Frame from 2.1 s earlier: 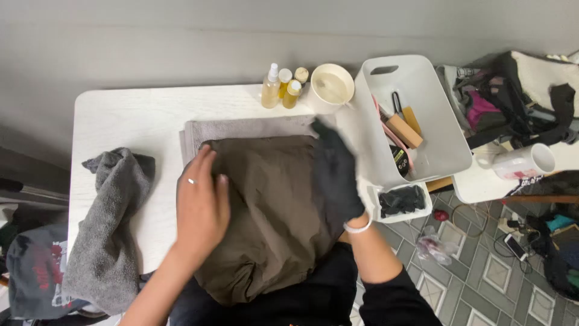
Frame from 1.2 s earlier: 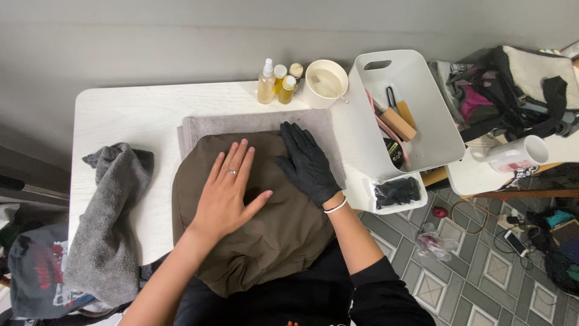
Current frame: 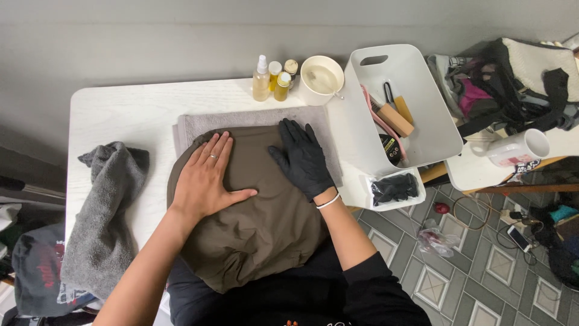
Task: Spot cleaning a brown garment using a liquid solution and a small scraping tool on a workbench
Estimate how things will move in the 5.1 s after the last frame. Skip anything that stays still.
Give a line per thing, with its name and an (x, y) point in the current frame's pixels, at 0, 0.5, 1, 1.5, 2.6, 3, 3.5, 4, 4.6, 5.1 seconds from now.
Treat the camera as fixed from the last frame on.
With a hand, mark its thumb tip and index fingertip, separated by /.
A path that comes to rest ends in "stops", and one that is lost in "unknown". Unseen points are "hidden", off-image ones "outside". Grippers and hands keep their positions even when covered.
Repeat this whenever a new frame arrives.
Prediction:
left hand: (254, 196)/(230, 140) (233, 192)/(200, 129) (229, 175)/(215, 141) (236, 210)/(214, 150) (262, 194)/(233, 134) (256, 189)/(226, 133) (249, 194)/(214, 137) (240, 194)/(209, 148) (238, 196)/(208, 158) (215, 189)/(166, 156)
right hand: (268, 148)/(279, 122) (281, 145)/(282, 122) (287, 141)/(285, 121) (304, 141)/(293, 121) (254, 175)/(249, 146) (271, 150)/(283, 119) (270, 151)/(281, 120) (269, 151)/(282, 121) (270, 155)/(277, 126) (292, 140)/(290, 122)

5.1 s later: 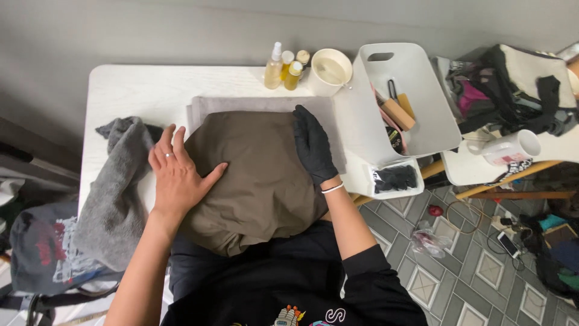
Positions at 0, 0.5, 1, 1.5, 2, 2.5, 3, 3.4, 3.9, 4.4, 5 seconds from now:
dark gray fluffy towel: (116, 190) (116, 190) (113, 193) (144, 174) stops
clear spray bottle: (273, 68) (273, 68) (273, 68) (273, 68) (276, 66) (255, 85) (268, 137) (282, 131) (279, 113) (244, 123) (197, 136)
left hand: (224, 165)/(181, 127) (163, 153)/(135, 132) (152, 139)/(144, 132) (178, 107)/(168, 79) (285, 84)/(269, 63) (265, 101)/(256, 80) (274, 141)/(275, 112) (288, 133)/(303, 105) (280, 127)/(293, 101) (244, 127)/(254, 96) (203, 134)/(206, 108)
right hand: (299, 124)/(298, 107) (289, 130)/(289, 114) (286, 131)/(288, 116) (287, 131)/(288, 120) (287, 128)/(291, 114) (287, 124)/(291, 114) (329, 118)/(324, 110) (339, 120)/(333, 111) (336, 121)/(330, 112) stops

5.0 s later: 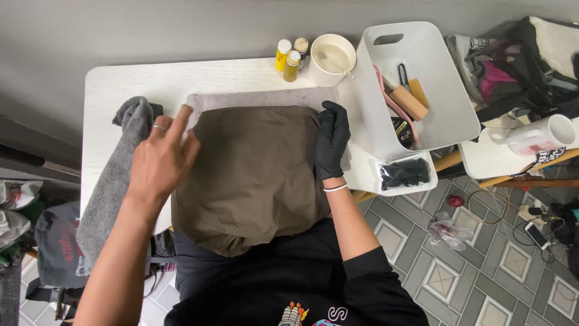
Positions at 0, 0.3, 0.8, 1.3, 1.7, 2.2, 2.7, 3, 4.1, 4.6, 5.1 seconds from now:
brown garment: (251, 177) (250, 177) (250, 176) (250, 177) (253, 177) (251, 176) (254, 178) (254, 180) (266, 179) stops
clear spray bottle: (184, 138) (157, 146) (133, 158) (201, 134) (195, 96) (188, 56) (227, 63) (229, 67) stops
left hand: (190, 135)/(191, 107) (160, 145)/(158, 115) (142, 158)/(131, 128) (207, 131)/(210, 102) (254, 124)/(261, 97) (204, 65)/(183, 32) (241, 76)/(233, 52) (243, 79)/(201, 29) (217, 163)/(195, 135) stops
right hand: (333, 112)/(325, 104) (331, 111)/(323, 104) (328, 115)/(322, 106) (330, 111)/(322, 105) (331, 110)/(323, 105) (330, 108)/(323, 101) (322, 107)/(319, 101) (312, 109)/(315, 103) (316, 101)/(312, 95) (332, 67)/(335, 46) (332, 70)/(330, 50)

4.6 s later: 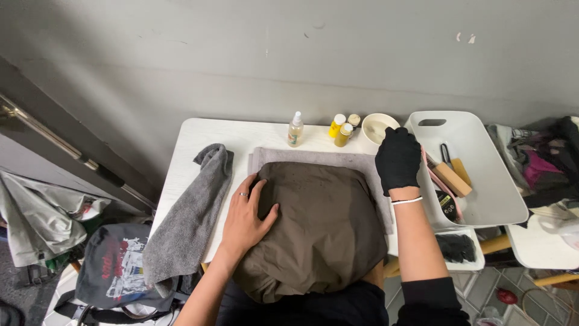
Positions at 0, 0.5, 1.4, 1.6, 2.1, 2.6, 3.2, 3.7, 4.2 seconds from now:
brown garment: (309, 228) (309, 228) (309, 228) (309, 228) (309, 228) (309, 228) (309, 228) (309, 228) (295, 230)
small clear toothbrush: (381, 134) (377, 132) (383, 129) (375, 137) (376, 139) (383, 140) (386, 142) (330, 157) (301, 164)
left hand: (276, 205)/(265, 181) (276, 205)/(264, 181) (275, 207)/(263, 183) (275, 207)/(264, 183) (272, 200)/(260, 181) (267, 200)/(255, 177) (266, 198)/(255, 179) (264, 195)/(261, 174) (268, 205)/(259, 172)
right hand: (383, 140)/(387, 124) (381, 142)/(381, 126) (398, 149)/(394, 134) (389, 150)/(386, 142) (390, 152)/(389, 144) (394, 154)/(394, 148) (398, 156)/(396, 150) (342, 164)/(333, 155) (316, 171)/(310, 165)

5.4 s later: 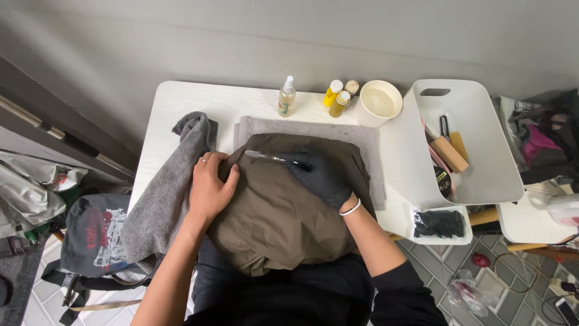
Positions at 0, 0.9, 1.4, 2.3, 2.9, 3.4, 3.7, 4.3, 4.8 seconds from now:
small clear toothbrush: (270, 158) (255, 159) (255, 157) (252, 161) (256, 153) (258, 151) (264, 146) (256, 154) (249, 160)
left hand: (235, 167)/(229, 160) (226, 162)/(227, 164) (225, 161)/(228, 162) stops
right hand: (285, 162)/(277, 153) (273, 158)/(265, 151) (272, 161)/(267, 156) (272, 166)/(263, 159) (278, 159)/(268, 150) (278, 159)/(269, 150) (278, 154)/(275, 144) (274, 161)/(268, 155) (270, 168)/(262, 160)

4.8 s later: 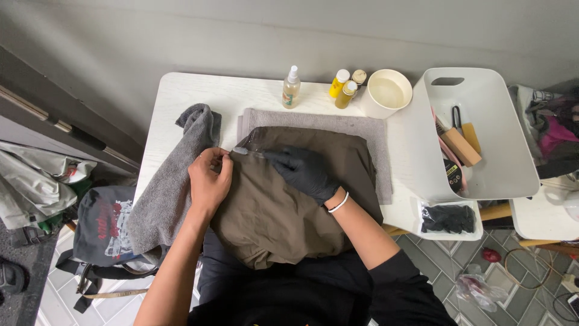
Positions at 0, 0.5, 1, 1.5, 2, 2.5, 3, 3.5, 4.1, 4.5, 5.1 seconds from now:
small clear toothbrush: (252, 153) (254, 147) (249, 152) (250, 150) (263, 143) (266, 144) (267, 153) (271, 145) (275, 144) stops
left hand: (225, 156)/(227, 155) (225, 156)/(226, 155) (225, 156)/(226, 155) (224, 156)/(226, 155) (223, 157)/(224, 155) (250, 163)/(227, 147) (250, 165)/(232, 149) (247, 164)/(232, 149) (244, 164)/(247, 141) (245, 164)/(250, 138) (244, 164)/(255, 143)
right hand: (274, 161)/(266, 153) (272, 155)/(262, 146) (271, 161)/(260, 152) (271, 159)/(260, 151) (281, 147)/(273, 141) (285, 148)/(276, 140) (284, 155)/(278, 148) (288, 148)/(282, 142) (292, 147)/(286, 140) stops

